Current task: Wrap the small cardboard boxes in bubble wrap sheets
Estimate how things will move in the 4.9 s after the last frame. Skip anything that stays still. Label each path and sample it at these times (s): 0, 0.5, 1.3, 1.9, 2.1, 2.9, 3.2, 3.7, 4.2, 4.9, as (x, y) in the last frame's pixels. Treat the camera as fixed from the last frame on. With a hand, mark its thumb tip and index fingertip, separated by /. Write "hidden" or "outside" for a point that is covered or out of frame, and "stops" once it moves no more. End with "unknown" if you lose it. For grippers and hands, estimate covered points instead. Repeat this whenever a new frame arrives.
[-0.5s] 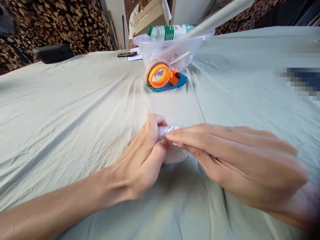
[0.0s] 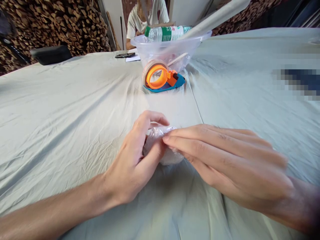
clear bubble wrap sheet: (164, 143) (164, 144) (160, 141) (159, 139) (163, 141) (165, 142) (166, 147) (168, 150) (165, 138) (159, 139)
left hand: (169, 134)/(167, 127) (175, 153)/(170, 129) (182, 143)/(172, 132) (175, 147)/(168, 133) (173, 151)/(166, 131) (171, 157)/(163, 116) (163, 162)/(163, 113) (164, 163)/(176, 123) (154, 144)/(165, 132) (161, 152)/(158, 109)
right hand: (182, 142)/(164, 151) (189, 139)/(169, 146) (176, 145)/(166, 149) (180, 166)/(165, 165) (182, 152)/(166, 155) (165, 152)/(159, 120) (166, 156)/(159, 127) (165, 159)/(163, 137) (165, 148)/(157, 119) (171, 153)/(159, 131)

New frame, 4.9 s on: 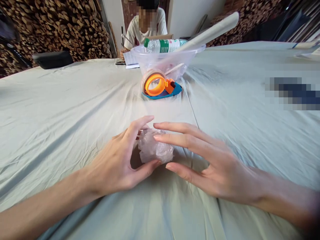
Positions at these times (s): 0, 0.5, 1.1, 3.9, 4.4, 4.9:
clear bubble wrap sheet: (155, 147) (158, 150) (167, 163) (161, 150) (157, 164) (155, 149)
left hand: (157, 159)/(155, 116) (157, 157)/(160, 128) (152, 161)/(172, 142) (156, 158)/(162, 129) (148, 148)/(143, 148) (138, 139)/(160, 125)
right hand: (166, 161)/(155, 139) (163, 160)/(168, 153) (185, 112)/(191, 118) unknown

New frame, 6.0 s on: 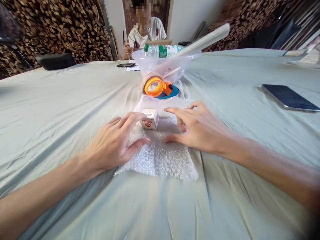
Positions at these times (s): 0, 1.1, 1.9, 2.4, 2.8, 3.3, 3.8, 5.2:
small white and red cardboard box: (150, 119) (150, 119) (150, 119) (150, 119) (153, 121) (192, 93) (188, 103) (167, 106)
left hand: (145, 135)/(146, 119) (145, 133)/(141, 117) (139, 135)/(137, 115) (141, 137)/(137, 115) (145, 142)/(145, 121) (143, 143)/(143, 119) (144, 144)/(144, 120) (144, 142)/(142, 114)
right hand: (159, 136)/(163, 112) (156, 135)/(157, 114) (165, 125)/(159, 104) (162, 128)/(157, 103) (158, 130)/(148, 118) (190, 98)/(189, 79) (187, 107)/(179, 95) (170, 113)/(166, 94)

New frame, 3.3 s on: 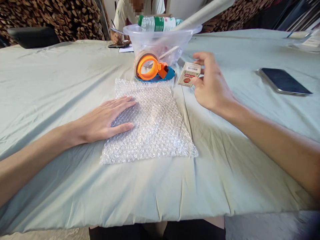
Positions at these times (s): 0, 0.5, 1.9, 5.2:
small white and red cardboard box: (189, 75) (184, 86) (160, 86) (149, 104)
left hand: (135, 127)/(137, 104) (136, 127)/(137, 105) (136, 125)/(135, 97) (136, 126)/(135, 101)
right hand: (187, 80)/(187, 58) (182, 91)/(175, 78) (164, 94)/(160, 72) (165, 98)/(161, 68)

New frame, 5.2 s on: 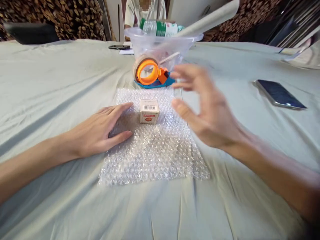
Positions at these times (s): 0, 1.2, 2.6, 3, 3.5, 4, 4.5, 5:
clear bubble wrap sheet: (153, 139) (153, 139) (153, 141) (148, 138) (144, 142) (140, 138) (141, 138) (144, 137)
left hand: (132, 132)/(132, 105) (130, 128)/(128, 96) (126, 116)/(131, 106) (125, 108)/(128, 102) (127, 108)/(132, 92) (140, 115)/(140, 107) (136, 115)/(144, 108) (139, 117)/(144, 114)
right hand: (164, 105)/(161, 73) (166, 92)/(159, 80) (170, 112)/(169, 96) (162, 100)/(163, 91) (157, 112)/(148, 106) (148, 127)/(142, 112) (145, 137)/(137, 115) (145, 129)/(145, 120)

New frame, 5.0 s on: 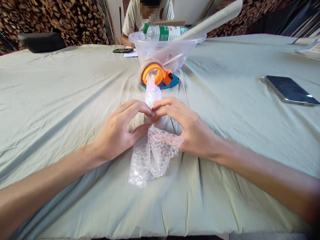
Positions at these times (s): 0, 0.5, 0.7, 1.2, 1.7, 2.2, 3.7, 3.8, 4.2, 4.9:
clear bubble wrap sheet: (153, 140) (153, 139) (151, 140) (148, 140) (147, 135) (157, 144) (149, 148) (149, 148) (157, 138) (159, 122)
small white and red cardboard box: (150, 117) (155, 112) (154, 115) (152, 118) (153, 120) (152, 120) hidden hidden hidden hidden
left hand: (147, 121)/(151, 118) (147, 115)/(148, 107) (145, 112)/(147, 108) (144, 111)/(138, 95) (153, 118)/(149, 102) (158, 113)/(153, 104) (145, 129)/(150, 125) (144, 128)/(150, 125) (145, 129)/(156, 124) (155, 124)/(142, 130)
right hand: (153, 132)/(153, 124) (160, 110)/(162, 106) (159, 109)/(166, 92) (153, 109)/(152, 117) (152, 118)/(145, 110) (155, 114)/(147, 107) (158, 131)/(157, 121) (157, 130)/(158, 122) (158, 124)/(165, 123) (155, 132)/(157, 129)

